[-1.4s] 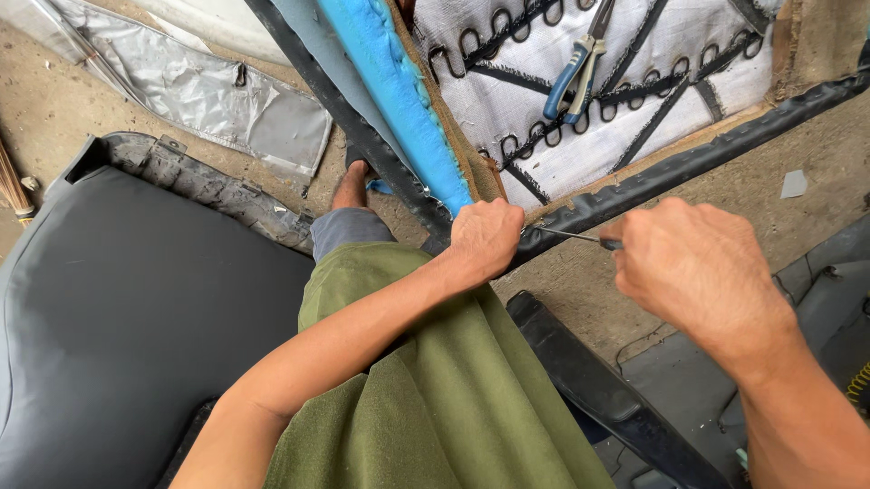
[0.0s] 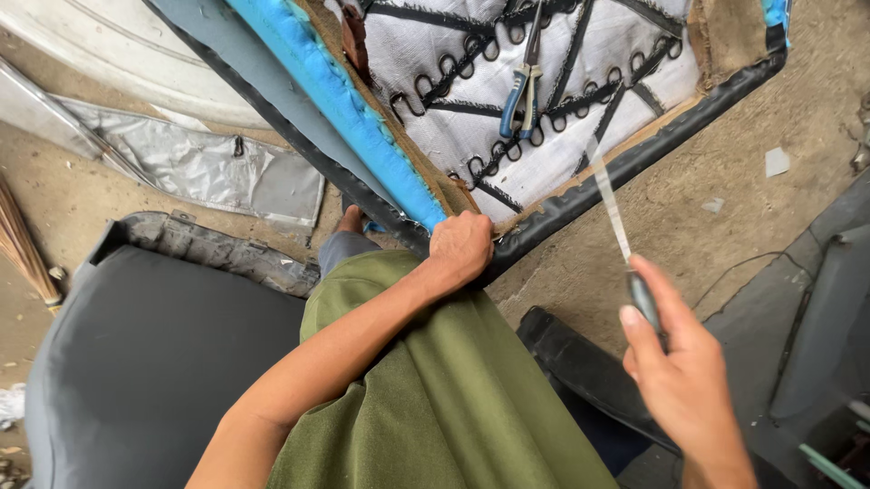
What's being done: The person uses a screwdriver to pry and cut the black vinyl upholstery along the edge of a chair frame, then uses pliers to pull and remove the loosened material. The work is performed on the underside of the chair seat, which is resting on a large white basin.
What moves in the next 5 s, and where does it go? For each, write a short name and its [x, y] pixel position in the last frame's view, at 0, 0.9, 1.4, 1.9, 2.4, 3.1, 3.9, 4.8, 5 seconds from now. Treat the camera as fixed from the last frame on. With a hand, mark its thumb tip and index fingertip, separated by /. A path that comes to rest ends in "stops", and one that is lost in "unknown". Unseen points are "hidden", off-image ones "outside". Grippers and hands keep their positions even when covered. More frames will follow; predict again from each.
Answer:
long screwdriver with dark handle: [627, 261] [752, 339] [714, 279] [769, 203] [771, 156] [761, 127] [720, 177] [767, 123] [761, 114]
left hand: [484, 238]/[479, 240] [484, 240]/[482, 234] [575, 234]/[574, 196] [576, 213]/[572, 186] [692, 160]/[685, 164] [702, 137]/[708, 147] [707, 144]/[703, 145] [705, 132]/[705, 135] [699, 140]/[695, 140]
right hand: [617, 319]/[629, 262] [709, 441]/[715, 405] [733, 311]/[745, 288] [794, 221]/[803, 204] [791, 169]/[800, 156] [794, 140]/[791, 124] [733, 204]/[739, 180] [805, 138]/[781, 121] [799, 124]/[776, 112]

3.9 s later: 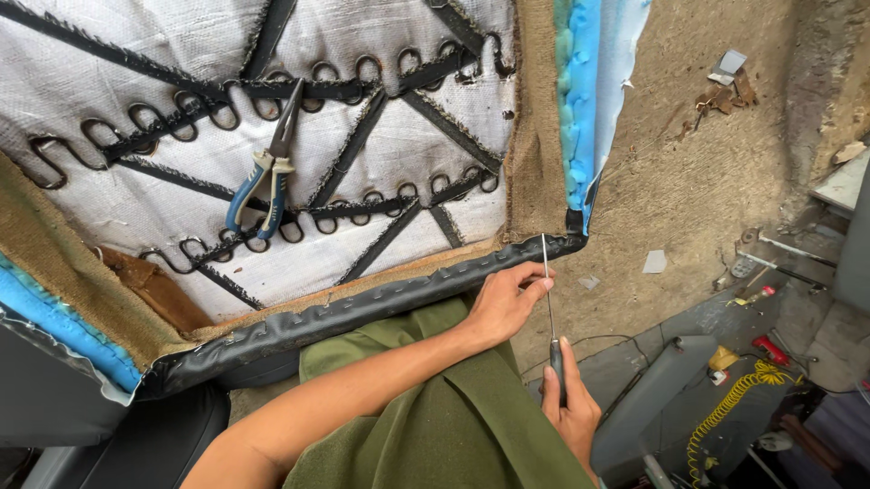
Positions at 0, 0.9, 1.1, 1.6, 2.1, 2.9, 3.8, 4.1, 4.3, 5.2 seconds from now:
long screwdriver with dark handle: [553, 330] [605, 308] [601, 295] [587, 322] [572, 295] [586, 314] [590, 300] [584, 297] [584, 301] [582, 261]
left hand: [550, 285]/[551, 279] [550, 272]/[556, 269] [544, 276]/[547, 267] [506, 252]/[530, 269] [512, 262]/[537, 281] [542, 264]/[544, 257] [533, 254]/[540, 250] [534, 253]/[541, 251] [535, 252]/[542, 252] [530, 244]/[534, 242]
right hand: [553, 372]/[570, 343] [635, 356]/[623, 312] [632, 338]/[620, 298] [595, 358]/[600, 325] [577, 322]/[580, 298] [607, 345]/[600, 319] [616, 332]/[603, 307] [608, 327]/[597, 300] [606, 340]/[596, 302] [612, 280]/[598, 262]

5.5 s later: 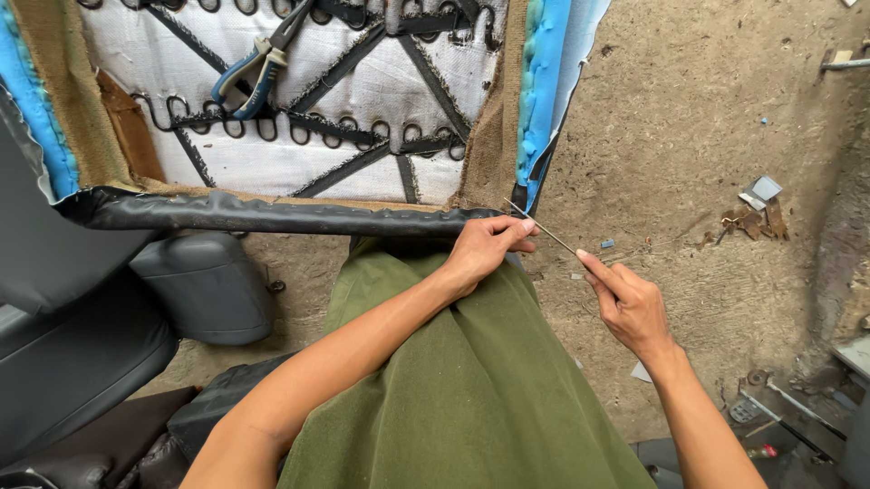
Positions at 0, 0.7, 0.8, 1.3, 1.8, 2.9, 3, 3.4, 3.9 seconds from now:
long screwdriver with dark handle: [568, 249] [562, 272] [560, 274] [562, 228] [542, 236] [539, 249] [541, 253] [548, 253] [545, 232]
left hand: [528, 226]/[534, 233] [522, 219]/[525, 231] [522, 218]/[526, 230] [516, 219]/[523, 219] [516, 229]/[518, 232] [509, 220]/[512, 239] [497, 216]/[506, 246] [473, 210]/[487, 224] [466, 216]/[481, 229]
right hand: [590, 281]/[582, 252] [582, 321]/[574, 279] [577, 321]/[569, 278] [587, 254]/[574, 230] [553, 259]/[548, 233] [560, 291]/[550, 254] [566, 290]/[556, 254] [567, 289]/[559, 255] [569, 261]/[556, 234]

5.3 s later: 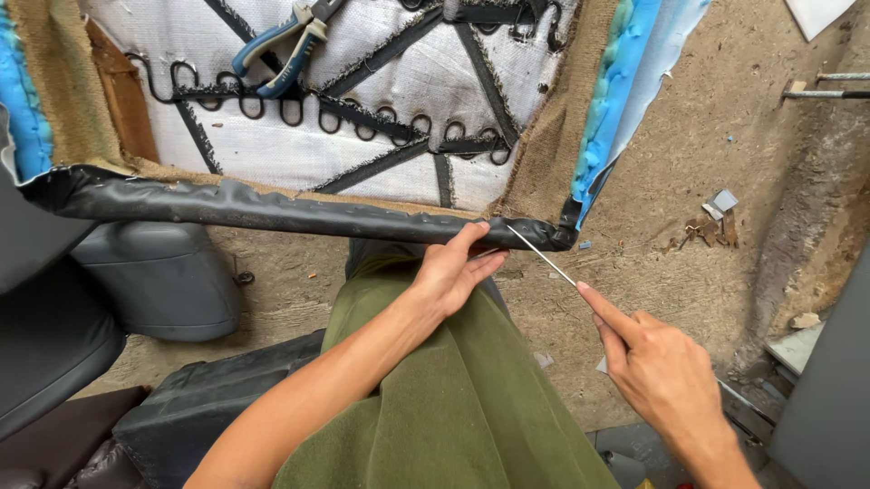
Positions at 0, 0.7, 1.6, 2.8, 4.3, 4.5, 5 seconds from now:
long screwdriver with dark handle: [572, 283] [631, 279] [638, 275] [572, 318] [631, 287] [588, 310] [584, 324]
left hand: [483, 225]/[491, 232] [515, 217]/[517, 218] [512, 218]/[516, 212] [513, 223]/[514, 215] [508, 222]/[514, 217] [507, 223]/[516, 221] [501, 229]/[511, 225]
right hand: [601, 327]/[584, 284] [691, 329]/[651, 283] [710, 315]/[656, 283] [580, 363]/[580, 321] [686, 340]/[656, 295] [625, 355]/[605, 308] [628, 376]/[602, 346]

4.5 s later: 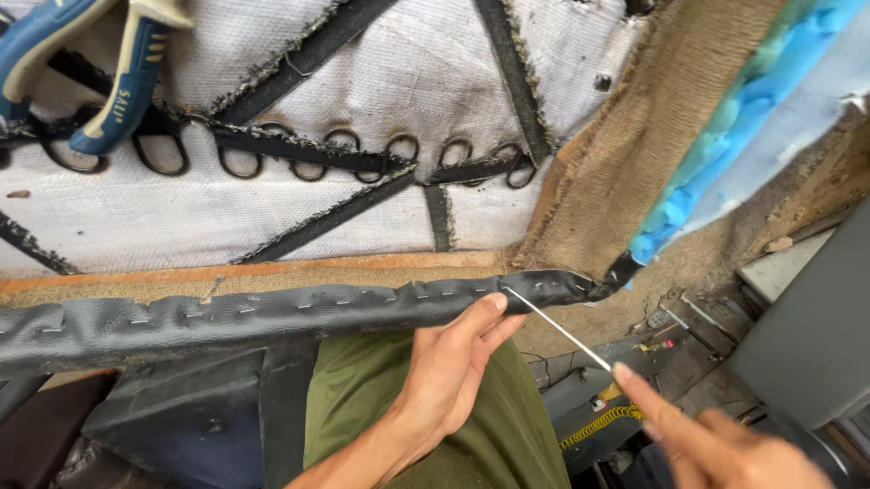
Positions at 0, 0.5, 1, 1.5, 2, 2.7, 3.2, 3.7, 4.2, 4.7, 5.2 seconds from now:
long screwdriver with dark handle: [608, 368] [599, 372] [575, 373] [611, 366] [623, 344] [556, 393] [613, 350] [548, 366] [576, 373] [539, 372] [585, 363]
left hand: [498, 298]/[510, 292] [492, 307]/[504, 298] [494, 301]/[510, 294] [474, 290]/[480, 282] [486, 301]/[492, 279] [466, 317]/[474, 291] [452, 303]/[460, 275] [449, 297]/[451, 266] [452, 299]/[461, 278] [453, 302]/[463, 275] [441, 300]/[450, 273]
right hand: [663, 427]/[629, 367] [661, 435]/[625, 402] [606, 437]/[599, 391] [701, 426]/[643, 396] [686, 431]/[643, 364] [582, 429]/[567, 388] [700, 395]/[643, 373] [593, 427]/[573, 377] [626, 432]/[598, 389] [566, 436]/[557, 378] [672, 416]/[623, 384]

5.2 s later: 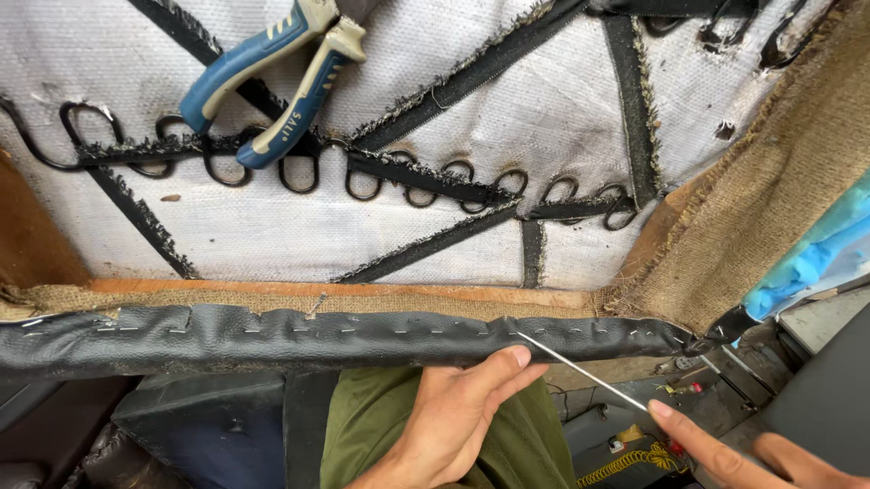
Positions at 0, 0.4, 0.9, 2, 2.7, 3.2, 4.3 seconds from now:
long screwdriver with dark handle: [636, 405] [655, 378] [590, 410] [583, 372] [553, 364] [516, 391] [558, 336]
left hand: [517, 353]/[521, 324] [517, 357]/[520, 320] [515, 354]/[524, 331] [459, 334]/[456, 290] [461, 310]/[465, 288] [462, 322]/[469, 303] [443, 305]/[443, 275]
right hand: [731, 468]/[677, 430] [741, 447]/[694, 383] [612, 460]/[612, 399] [697, 395]/[648, 384] [635, 417]/[583, 390] [539, 438]/[530, 407] [633, 400]/[583, 350]

